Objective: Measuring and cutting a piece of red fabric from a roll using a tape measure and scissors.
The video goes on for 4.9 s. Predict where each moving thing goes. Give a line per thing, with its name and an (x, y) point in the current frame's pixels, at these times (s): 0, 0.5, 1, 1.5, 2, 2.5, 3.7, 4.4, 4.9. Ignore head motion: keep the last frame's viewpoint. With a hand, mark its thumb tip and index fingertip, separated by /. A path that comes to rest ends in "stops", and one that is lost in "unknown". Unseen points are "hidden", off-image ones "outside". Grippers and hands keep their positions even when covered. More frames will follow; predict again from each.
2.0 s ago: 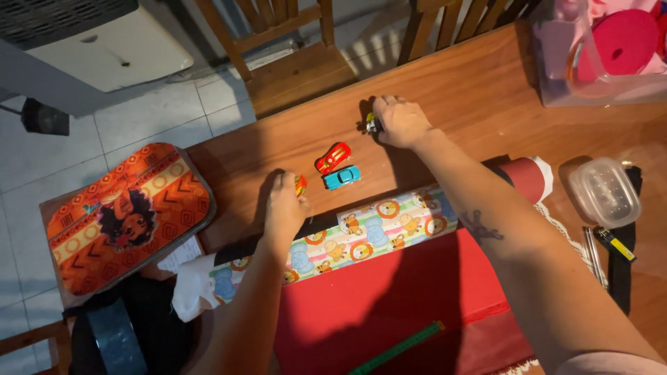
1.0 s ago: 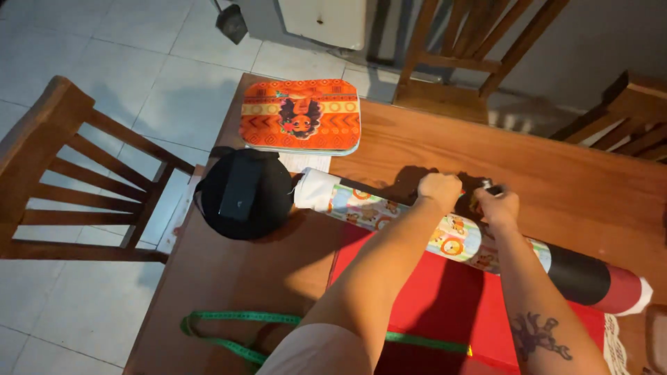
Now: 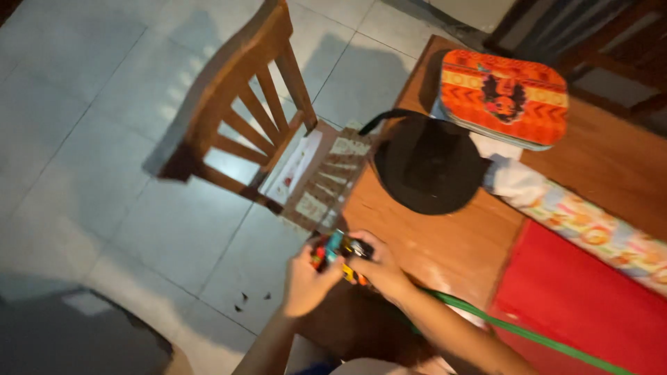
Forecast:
bunch of toy cars: (342, 256) (320, 194) (332, 184) (322, 178) (347, 179) hidden hidden hidden hidden
green tape measure: (490, 318) (490, 318) (490, 318) (490, 318) (490, 318) (490, 318) (490, 318) (471, 341) (469, 323)
left hand: (342, 257)/(333, 250) (316, 183)/(317, 188) (335, 181)/(326, 185) (309, 224)/(306, 217) (326, 258)/(320, 233) (471, 347)/(474, 309) (442, 370)/(465, 316) (517, 350)/(521, 315) (475, 365)/(506, 340)
right hand: (350, 261)/(349, 237) (321, 178)/(324, 183) (337, 179)/(342, 182) (294, 175)/(297, 174) (437, 339)/(440, 321) outside unknown

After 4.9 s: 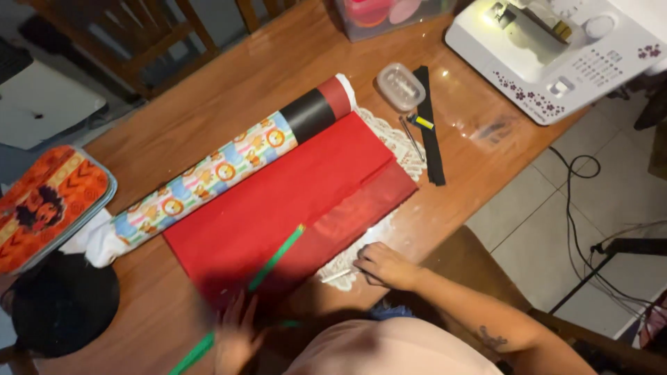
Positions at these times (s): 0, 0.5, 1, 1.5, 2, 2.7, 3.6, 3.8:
green tape measure: (221, 325) (201, 332) (232, 297) stops
scissors with red and black handles: (356, 267) (459, 150) (472, 155) stops
fabric roll with animal print: (229, 167) (229, 167) (239, 164) (227, 152) (220, 144) (235, 159) (221, 136) (108, 200)
bright red fabric: (279, 208) (279, 208) (293, 195) (288, 186) (291, 161) (313, 176) (274, 143) (238, 111)
dark red fabric: (333, 229) (333, 229) (333, 229) (321, 242) (316, 239) (332, 257) (319, 214) (319, 214)
left hand: (270, 326)/(252, 296) (169, 284)/(162, 265) (242, 190)/(211, 150) (227, 166)/(219, 127) (237, 149)/(219, 120) (260, 165)/(244, 115) (237, 127)/(224, 104) (226, 114)/(228, 115)
right hand: (363, 271)/(354, 262) (450, 163)/(453, 149) (319, 221)/(313, 193) (315, 213)/(314, 212) (299, 201)/(313, 200) (340, 232)/(351, 234) (311, 217)/(323, 196) (234, 92)/(243, 91)

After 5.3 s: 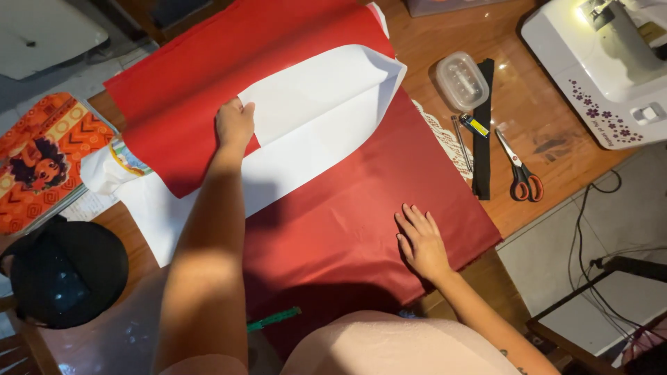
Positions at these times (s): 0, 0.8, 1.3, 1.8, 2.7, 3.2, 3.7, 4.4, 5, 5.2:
bright red fabric: (229, 83) (248, 95) (248, 95) (248, 95) (248, 95) (248, 95) (248, 95) (248, 95) (253, 75) (255, 68)
white fabric sheet: (287, 146) (284, 164) (282, 155) (270, 103) (279, 169) (276, 168) (171, 224) stops
left hand: (249, 104)/(247, 109) (345, 262)/(342, 230) (288, 175)/(285, 170) (247, 112)/(246, 114) (206, 240)/(192, 238) (217, 236)/(206, 234) (297, 263)/(281, 239) (313, 295)/(306, 280) (145, 150)/(149, 162) (116, 122)/(114, 132)
right hand: (400, 236)/(396, 215) (415, 309)/(386, 285) (408, 318)/(388, 286) (398, 312)/(386, 289) (398, 303)/(382, 281) (396, 302)/(380, 280) (391, 286)/(382, 262) (380, 260)/(379, 246) (424, 234)/(422, 213) (426, 235)/(424, 215)

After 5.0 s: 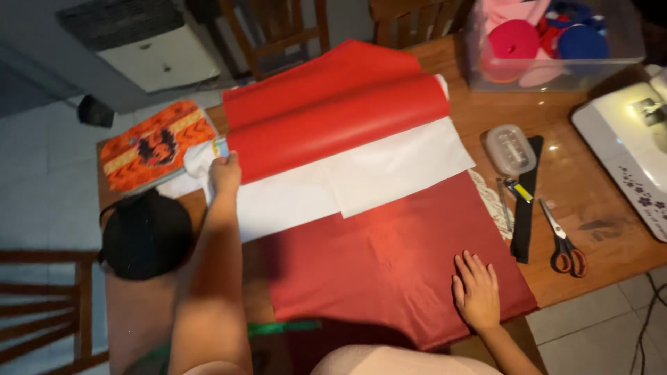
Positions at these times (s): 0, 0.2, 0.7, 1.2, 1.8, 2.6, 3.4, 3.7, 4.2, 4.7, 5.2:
green tape measure: (261, 329) (261, 329) (261, 329) (261, 329) (261, 329) (261, 329) (261, 329) (261, 329) (261, 329) outside (210, 353)
bright red fabric: (333, 109) (335, 105) (320, 140) (332, 190) (345, 214) (363, 215) (372, 218) stops
left hand: (234, 151)/(232, 161) (221, 126)/(216, 133) (230, 205)/(227, 178) (291, 339)/(299, 332) (373, 346)/(382, 326) (391, 337)/(397, 307) (377, 327)/(385, 300) (365, 339)/(371, 311) (286, 344)/(282, 317) (245, 338)/(236, 334) (275, 325)/(269, 309)
right hand: (455, 277)/(457, 256) (458, 279)/(458, 258) (460, 279)/(460, 259) (477, 249)/(471, 244) (487, 237)/(472, 239) (404, 256)/(418, 234) (455, 272)/(473, 251) (468, 273)/(488, 252) (471, 273)/(491, 252) (470, 275)/(488, 257) (459, 333)/(477, 308)

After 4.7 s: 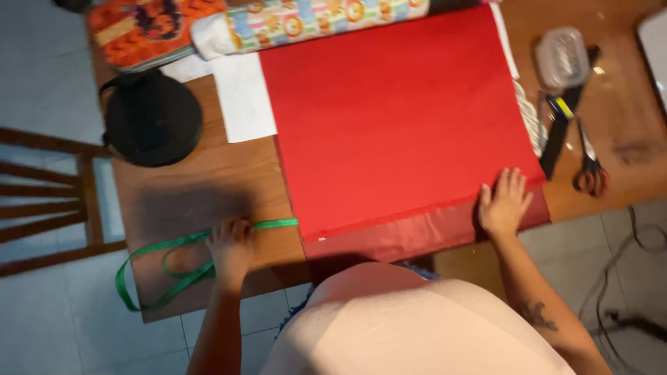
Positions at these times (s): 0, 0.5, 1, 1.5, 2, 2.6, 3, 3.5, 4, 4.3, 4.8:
green tape measure: (193, 250) (229, 227) (294, 207) stops
scissors with red and black handles: (589, 161) (589, 161) (589, 161) (589, 161) (589, 161) (601, 162) (593, 160) (594, 149) (605, 159) (574, 166) (570, 167)
bright red fabric: (396, 125) (396, 125) (396, 125) (390, 116) (384, 121) (380, 134) (387, 127) (402, 138) (412, 133) stops
left hand: (254, 230)/(244, 226) (287, 215)/(281, 199) (348, 238)/(350, 211) (356, 217)/(332, 204) (362, 217)/(338, 203) (397, 225)/(381, 232) (493, 184)/(485, 194) (522, 177)/(515, 188) (535, 176)/(524, 186) stops
right hand: (483, 186)/(505, 169) (463, 237)/(484, 217) (546, 205)/(547, 202) (536, 176)/(547, 194) (536, 180)/(544, 190) (605, 183)/(608, 174) (614, 177)/(616, 163) (618, 171)/(615, 160) (631, 168)/(641, 163) (603, 172)/(611, 168) (589, 174)/(599, 167)

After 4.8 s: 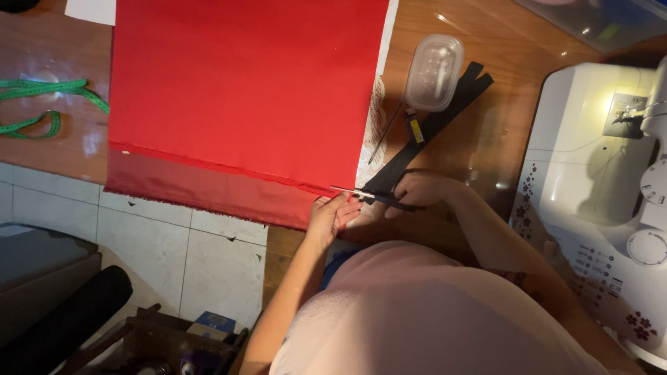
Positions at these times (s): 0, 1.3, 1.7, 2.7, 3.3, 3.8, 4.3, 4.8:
scissors with red and black handles: (377, 196) (365, 196) (362, 196) (344, 192) (329, 190) (323, 187) (312, 184) (296, 180)
left hand: (351, 192)/(347, 197) (352, 194)/(351, 198) (351, 195)/(351, 197) (356, 196)/(355, 204) (357, 198)/(357, 205) (353, 197)/(350, 212) (362, 197)/(361, 197) (366, 203)/(363, 204)
right hand: (386, 211)/(404, 210) (376, 217)/(400, 209) (370, 216)/(394, 209) (361, 204)/(380, 201) (347, 201)/(364, 201) (338, 196)/(355, 195) (329, 193)/(345, 190) (300, 200)/(329, 190)

